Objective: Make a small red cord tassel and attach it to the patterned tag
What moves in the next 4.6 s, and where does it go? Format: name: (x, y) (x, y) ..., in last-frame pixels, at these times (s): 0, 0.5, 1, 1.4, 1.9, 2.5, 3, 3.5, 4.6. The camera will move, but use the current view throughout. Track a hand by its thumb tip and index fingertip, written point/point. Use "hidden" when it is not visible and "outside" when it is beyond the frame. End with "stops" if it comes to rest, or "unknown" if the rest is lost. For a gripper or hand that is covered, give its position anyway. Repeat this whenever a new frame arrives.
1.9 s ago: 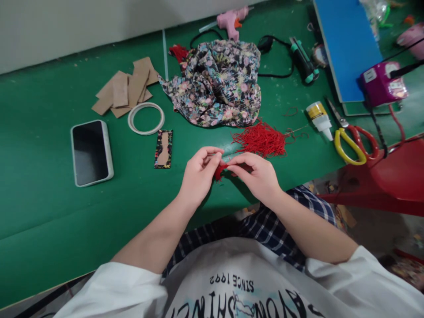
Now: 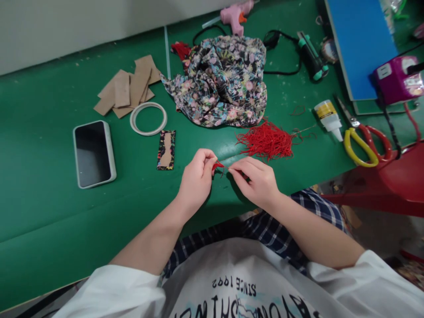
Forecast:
small red cord tassel: (217, 166) (226, 163) (227, 168) (227, 170) (227, 171) (231, 168) (230, 171) (230, 172) (228, 175)
left hand: (215, 158)/(216, 162) (221, 162)/(221, 165) (227, 165)/(224, 170) (228, 164)/(231, 161) (224, 164)/(227, 164) (219, 161)/(220, 156) (222, 165)/(223, 165) (227, 169)/(227, 168) (225, 166)/(225, 170)
right hand: (234, 172)/(228, 173) (236, 166)/(228, 164) (230, 168)/(226, 171) (232, 165)/(231, 165) (234, 164)/(233, 164) (238, 162)/(237, 162) (234, 168)/(232, 168) (234, 168)/(233, 168) (232, 171)/(231, 172)

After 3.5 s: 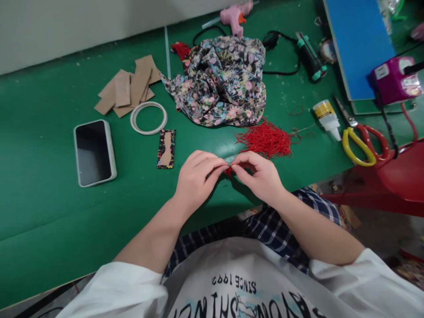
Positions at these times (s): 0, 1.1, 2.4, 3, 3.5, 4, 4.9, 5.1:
left hand: (226, 168)/(227, 167) (225, 165)/(225, 169) (230, 169)/(230, 164) (231, 168)/(230, 165) (237, 175)/(234, 169) (235, 174)/(230, 174) (231, 176)/(226, 173) (229, 173)/(226, 173)
right hand: (233, 167)/(232, 167) (231, 170)/(230, 171) (233, 165)/(232, 164) (237, 163)/(230, 158) (239, 167)/(229, 160) (232, 170)/(226, 164) (237, 172)/(235, 175) (238, 172)/(235, 175)

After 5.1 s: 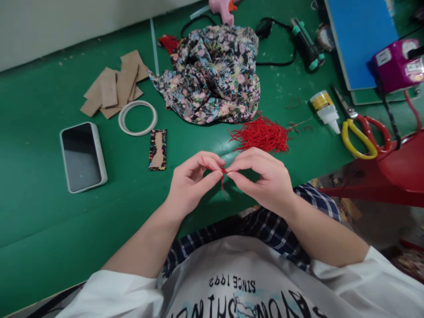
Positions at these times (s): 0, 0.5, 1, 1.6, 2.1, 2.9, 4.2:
small red cord tassel: (223, 175) (225, 178) (224, 180) (221, 187) (227, 185) (227, 185) (226, 173)
left hand: (221, 173)/(219, 173) (223, 172)/(219, 174) (225, 176)/(219, 176) (227, 185)/(220, 187) (225, 179)/(226, 177) (226, 179)/(224, 180) (224, 171)/(222, 170)
right hand: (231, 173)/(228, 176) (228, 175)/(225, 176) (229, 181)/(224, 178) (225, 190)/(216, 179) (226, 179)/(225, 177) (234, 172)/(231, 175) (225, 167)/(228, 169)

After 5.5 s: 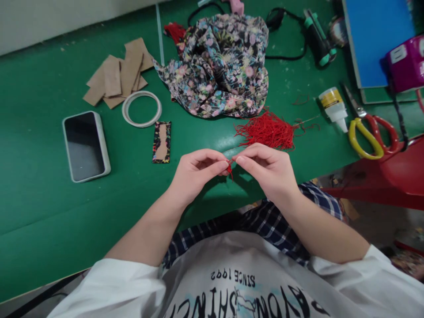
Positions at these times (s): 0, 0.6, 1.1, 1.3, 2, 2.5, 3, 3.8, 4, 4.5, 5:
left hand: (229, 163)/(226, 163) (228, 163)/(225, 162) (226, 162)/(225, 160) (227, 161)/(224, 159) (231, 164)/(228, 164) (230, 165)/(228, 162) (231, 163)/(229, 161) (232, 163)/(227, 165) (232, 163)/(228, 166) (234, 166)/(232, 169) (235, 166)/(230, 170)
right hand: (236, 161)/(235, 162) (233, 164)/(235, 166) (229, 164)/(230, 167) (228, 165)/(230, 167) (234, 164)/(224, 163) (236, 160)/(231, 163) (238, 160)/(234, 160) (238, 163)/(233, 165) (237, 163)/(231, 164) (240, 159)/(234, 159) (242, 158)/(237, 156)

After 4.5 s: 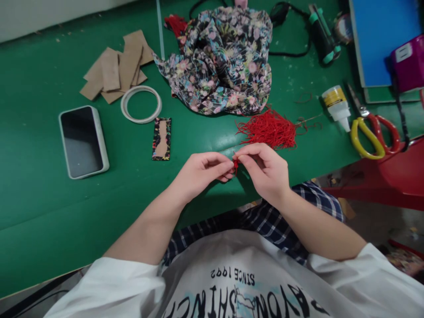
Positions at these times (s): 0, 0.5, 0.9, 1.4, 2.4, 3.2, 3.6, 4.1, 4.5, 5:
small red cord tassel: (236, 164) (237, 164) (239, 164) (243, 163) (245, 177) (246, 182) (241, 180) (234, 179) (232, 178) (226, 176)
left hand: (235, 164)/(233, 168) (237, 164)/(231, 168) (237, 166)/(231, 169) (245, 175)/(242, 178) (241, 189)/(246, 190) (243, 189)/(244, 188) (243, 190)/(242, 191) (237, 185)/(234, 189) (234, 180)/(229, 186) (225, 176)/(220, 181)
right hand: (242, 157)/(236, 157) (244, 156)/(239, 154) (247, 152)/(243, 151) (245, 152)/(240, 149) (248, 164)/(243, 163) (248, 168)/(243, 168) (244, 166)/(238, 167) (238, 170)/(235, 168) (242, 167)/(239, 165) (241, 174)/(237, 181)

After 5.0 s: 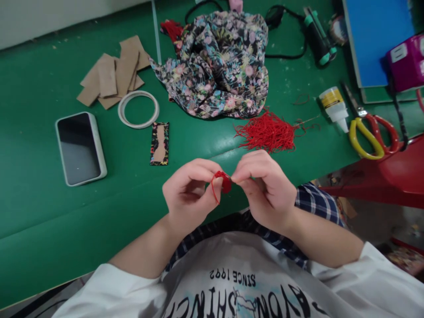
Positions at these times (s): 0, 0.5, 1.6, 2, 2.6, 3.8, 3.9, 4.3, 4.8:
small red cord tassel: (224, 182) (223, 182) (229, 174) (230, 174) (232, 172) (234, 183) (235, 183) (236, 183) (241, 181)
left hand: (224, 181)/(219, 187) (226, 182)/(219, 188) (227, 178)/(228, 177) (226, 176)/(229, 173) (225, 175)/(229, 175) (230, 184)/(235, 175) (227, 184)/(234, 180) (226, 186)/(231, 183) (229, 187)/(235, 188)
right hand: (240, 180)/(236, 188) (240, 180)/(234, 167) (238, 174)/(227, 171) (237, 171)/(225, 168) (237, 172)/(230, 167) (242, 178)/(232, 180) (241, 180)/(232, 179) (244, 179)/(236, 180) (249, 178)/(243, 179)

